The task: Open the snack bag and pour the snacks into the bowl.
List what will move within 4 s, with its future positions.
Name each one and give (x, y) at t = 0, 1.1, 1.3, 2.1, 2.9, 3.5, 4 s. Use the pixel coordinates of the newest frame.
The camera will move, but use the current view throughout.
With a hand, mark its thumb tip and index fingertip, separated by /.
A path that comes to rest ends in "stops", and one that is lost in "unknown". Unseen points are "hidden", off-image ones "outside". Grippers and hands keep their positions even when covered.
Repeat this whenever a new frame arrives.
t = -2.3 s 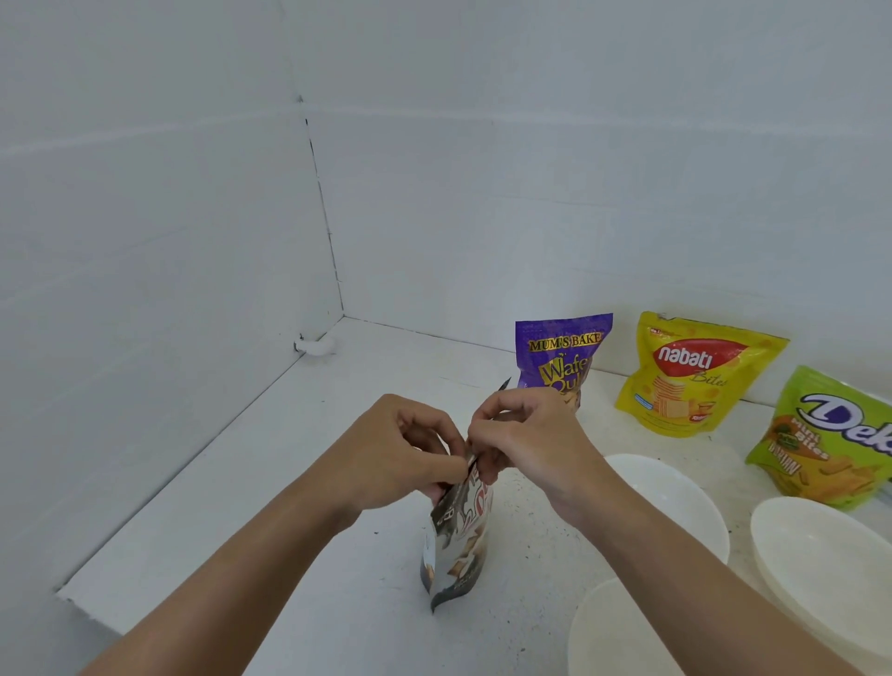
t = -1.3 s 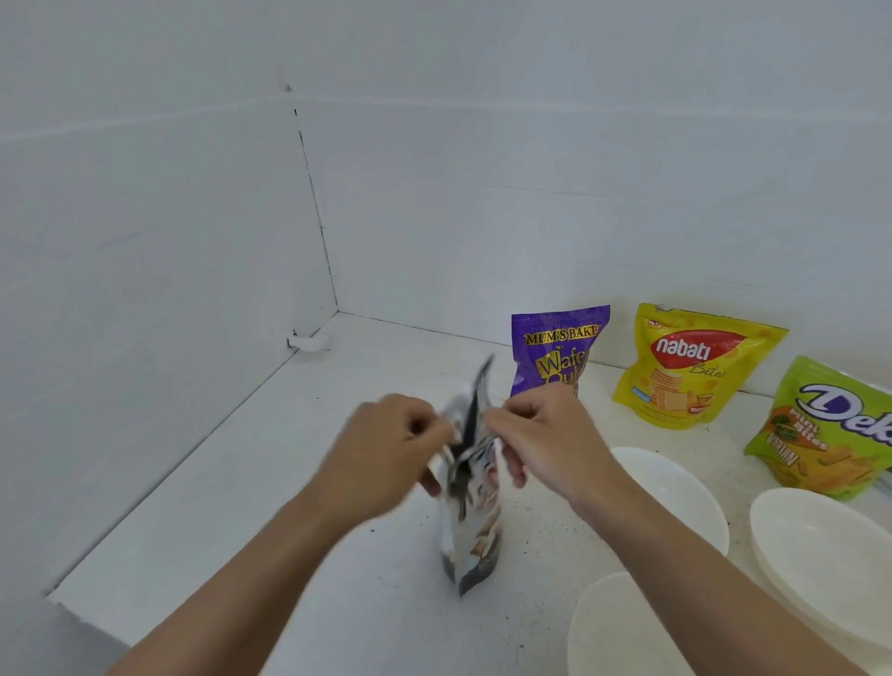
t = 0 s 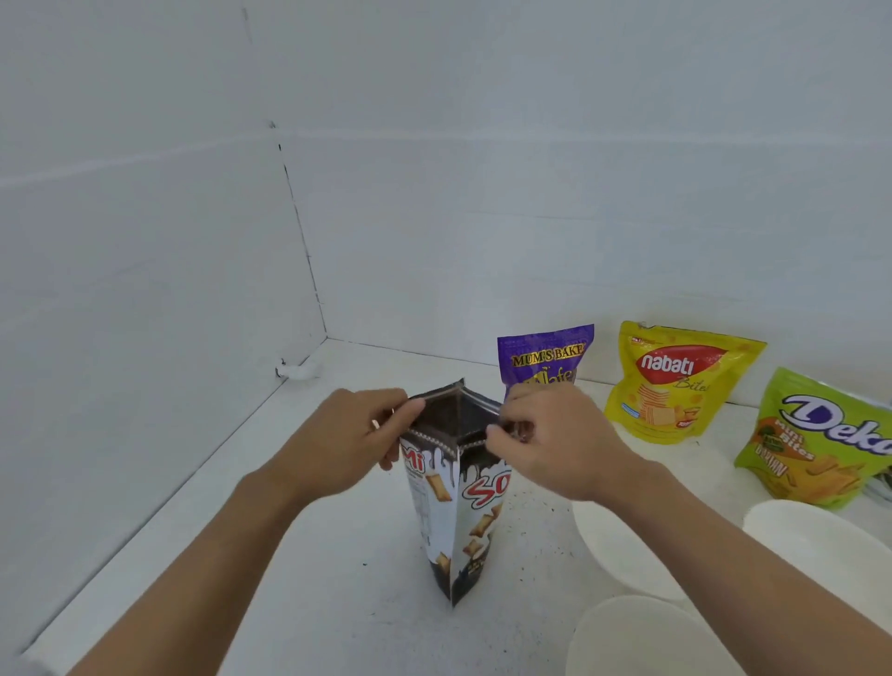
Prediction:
white and brown Soomi snack bag: (457, 495) (445, 508) (445, 510) (491, 428) (541, 441) (567, 449) (566, 462)
left hand: (420, 398)/(405, 438) (409, 500)/(413, 461) (420, 515)/(420, 467) (395, 439)/(388, 426) (448, 430)/(446, 404) (490, 424)/(493, 397) (508, 413)/(511, 392)
right hand: (484, 427)/(509, 446) (425, 476)/(410, 450) (410, 437)/(392, 416) (499, 340)/(489, 329) (607, 374)/(604, 353) (648, 413)/(655, 401) (647, 447)/(655, 435)

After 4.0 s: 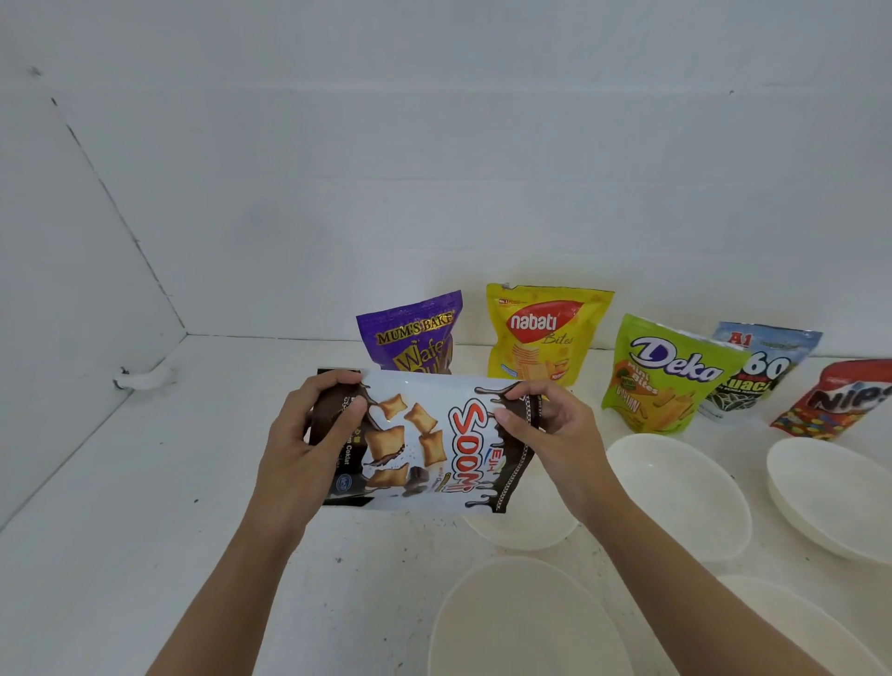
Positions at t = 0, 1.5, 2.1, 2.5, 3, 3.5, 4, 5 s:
white and brown Soomi snack bag: (421, 442) (431, 409) (442, 409) (445, 427) (450, 408) (442, 418) (453, 397) (478, 399)
left hand: (353, 401)/(355, 378) (365, 350)/(366, 327) (388, 345)/(391, 319) (399, 358)/(400, 332) (416, 344)/(421, 309) (409, 349)/(412, 320) (428, 342)/(421, 294) (479, 375)/(501, 294)
right hand: (501, 412)/(509, 399) (513, 378)/(528, 375) (527, 389)/(539, 388) (529, 402)/(534, 405) (533, 397)/(536, 405) (524, 399)/(528, 406) (536, 379)/(543, 385) (538, 405)/(559, 407)

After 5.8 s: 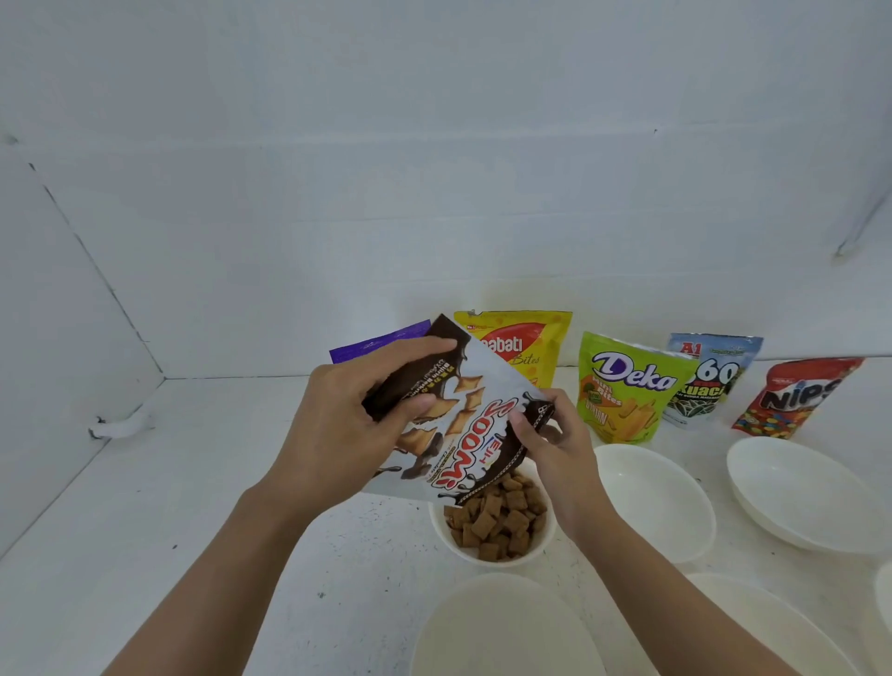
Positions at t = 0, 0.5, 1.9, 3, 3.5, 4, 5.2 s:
white and brown Soomi snack bag: (446, 415) (417, 430) (736, 417) hidden outside outside hidden
left hand: (430, 400)/(439, 344) (370, 417)/(337, 379) (727, 343)/(724, 316) unknown
right hand: (511, 410)/(519, 402) (480, 441)/(497, 414) (810, 347)/(795, 334) unknown

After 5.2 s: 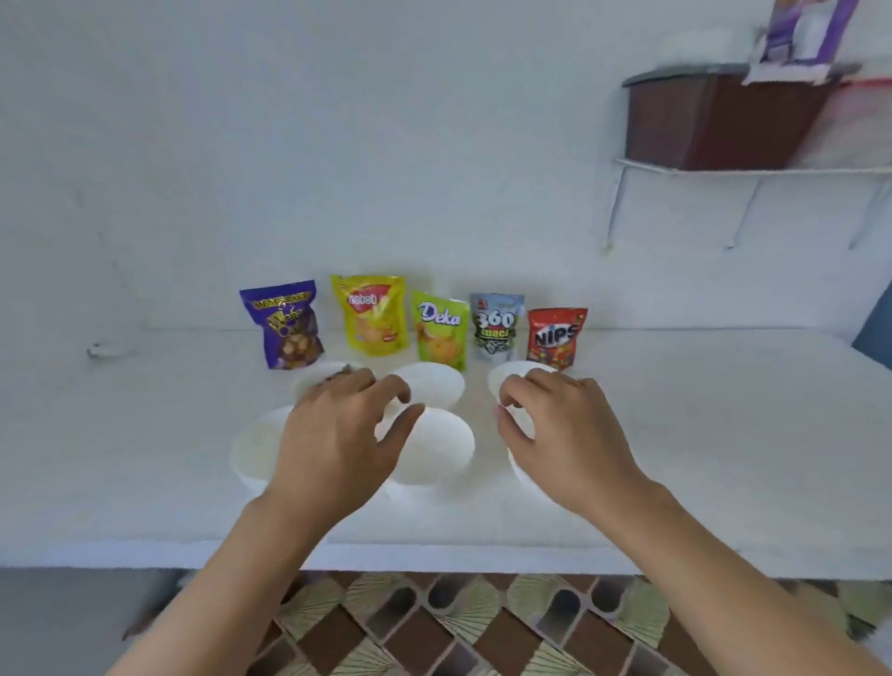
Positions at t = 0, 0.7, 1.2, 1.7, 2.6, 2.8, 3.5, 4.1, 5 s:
purple Mum's Bake wafer bag: (286, 326) (286, 326) (286, 326) (284, 326) (207, 376) (202, 376) (203, 380) (198, 382) (201, 388)
left hand: (418, 407)/(404, 402) (228, 321)/(225, 321) (259, 277)/(253, 269) (268, 286)/(265, 290) (176, 325)/(181, 328) (168, 326)/(175, 330) (181, 335)/(176, 332) (170, 329)/(172, 335) (177, 334)/(186, 342)
right hand: (502, 408)/(510, 411) (281, 315)/(291, 314) (281, 275)/(285, 265) (279, 285)/(280, 279) (202, 325)/(197, 324) (200, 334)/(194, 333) (188, 334)/(193, 332) (193, 330)/(189, 333) (191, 339)/(187, 334)

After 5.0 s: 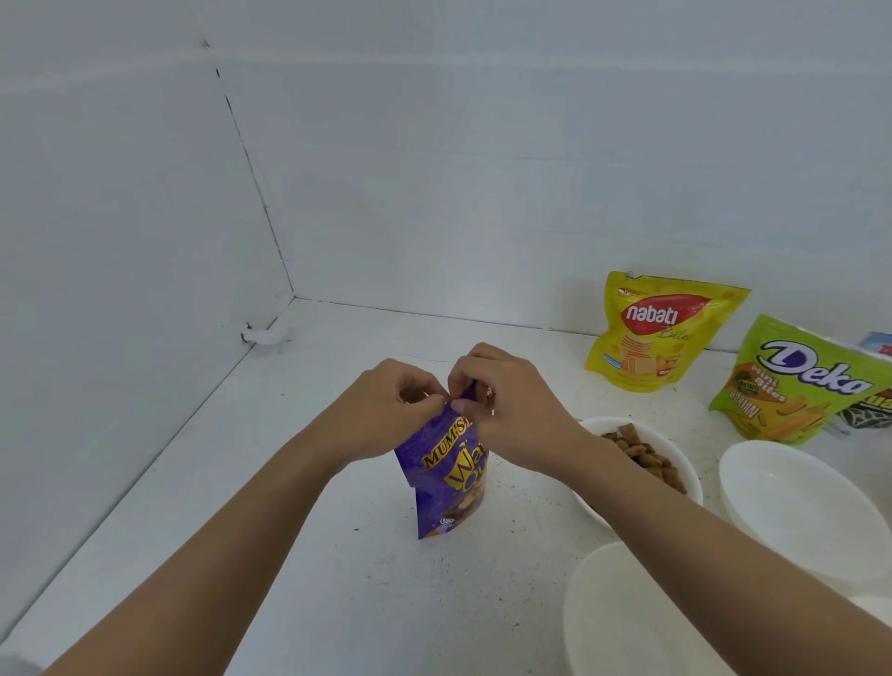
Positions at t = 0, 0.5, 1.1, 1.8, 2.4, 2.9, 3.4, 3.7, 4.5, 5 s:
purple Mum's Bake wafer bag: (449, 467) (451, 470) (452, 464) (442, 449) (446, 440) (451, 440) (439, 440) (416, 430) (493, 402) (604, 503)
left hand: (438, 395)/(452, 411) (445, 400)/(446, 424) (439, 393)/(436, 416) (417, 398)/(426, 388) (425, 366)/(443, 374) (425, 358)/(431, 371) (400, 402)/(420, 394) (404, 408)/(414, 386) (439, 449)/(454, 397) (527, 528)/(523, 464)
right hand: (457, 403)/(456, 399) (459, 408)/(458, 403) (459, 409)/(463, 410) (460, 422)/(464, 414) (451, 417)/(457, 406) (462, 409)/(465, 402) (421, 408)/(394, 390) (419, 361)/(400, 338) (532, 302)/(516, 296) (689, 387)/(683, 380)

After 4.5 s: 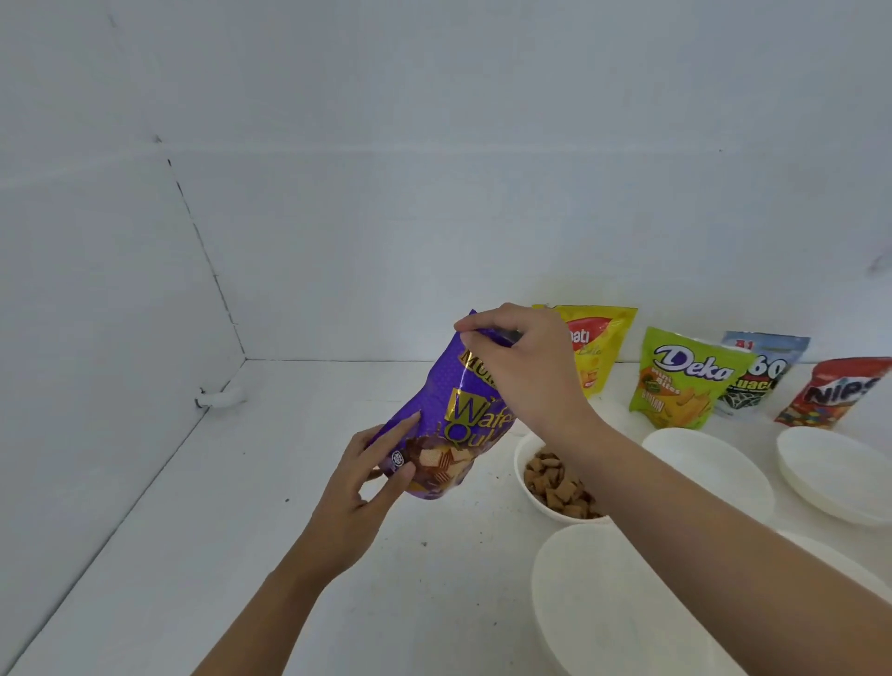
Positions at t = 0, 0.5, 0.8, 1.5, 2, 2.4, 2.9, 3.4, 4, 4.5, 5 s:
purple Mum's Bake wafer bag: (449, 414) (546, 475) (583, 517) (582, 587) (596, 600) (615, 568) (605, 592) (600, 569) (624, 554) (615, 581) (629, 562)
left hand: (408, 463)/(416, 416) (488, 507)/(478, 456) (509, 538)/(501, 490) (520, 567)/(532, 532) (543, 564)/(557, 529) (585, 516)/(592, 501) (582, 526)/(578, 504) (577, 510)/(572, 481) (597, 500)/(593, 468) (617, 528)/(611, 499) (649, 503)/(627, 467)
right hand: (469, 328)/(456, 325) (584, 373)/(577, 367) (633, 445)/(622, 423) (632, 518)/(641, 509) (633, 536)/(639, 528) (659, 502)/(667, 498) (632, 528)/(654, 542) (649, 514)/(660, 520) (669, 487)/(681, 501) (641, 513)/(656, 539) (666, 481)/(682, 508)

